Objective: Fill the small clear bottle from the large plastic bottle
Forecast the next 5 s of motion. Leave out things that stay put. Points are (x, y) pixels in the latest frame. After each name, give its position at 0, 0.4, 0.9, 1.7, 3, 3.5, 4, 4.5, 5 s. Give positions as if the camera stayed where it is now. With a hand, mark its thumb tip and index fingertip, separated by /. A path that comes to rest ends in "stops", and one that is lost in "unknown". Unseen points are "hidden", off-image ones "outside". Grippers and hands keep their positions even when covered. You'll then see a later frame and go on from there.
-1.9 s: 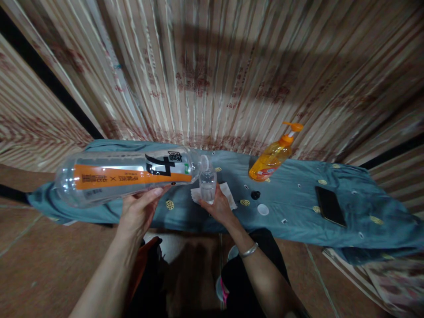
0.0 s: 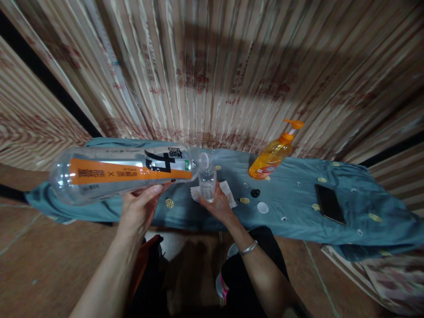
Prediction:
left hand: (167, 184)/(151, 174) (169, 184)/(151, 170) (168, 184)/(148, 164) (168, 183)/(146, 162) (166, 181)/(146, 162) (166, 183)/(149, 164) (167, 183)/(147, 161) stops

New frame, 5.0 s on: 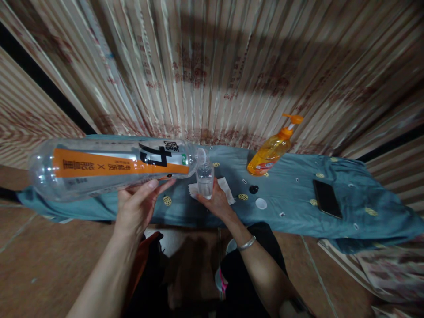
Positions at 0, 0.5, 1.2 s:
left hand: (165, 179)/(143, 156) (164, 179)/(142, 155) (170, 179)/(152, 162)

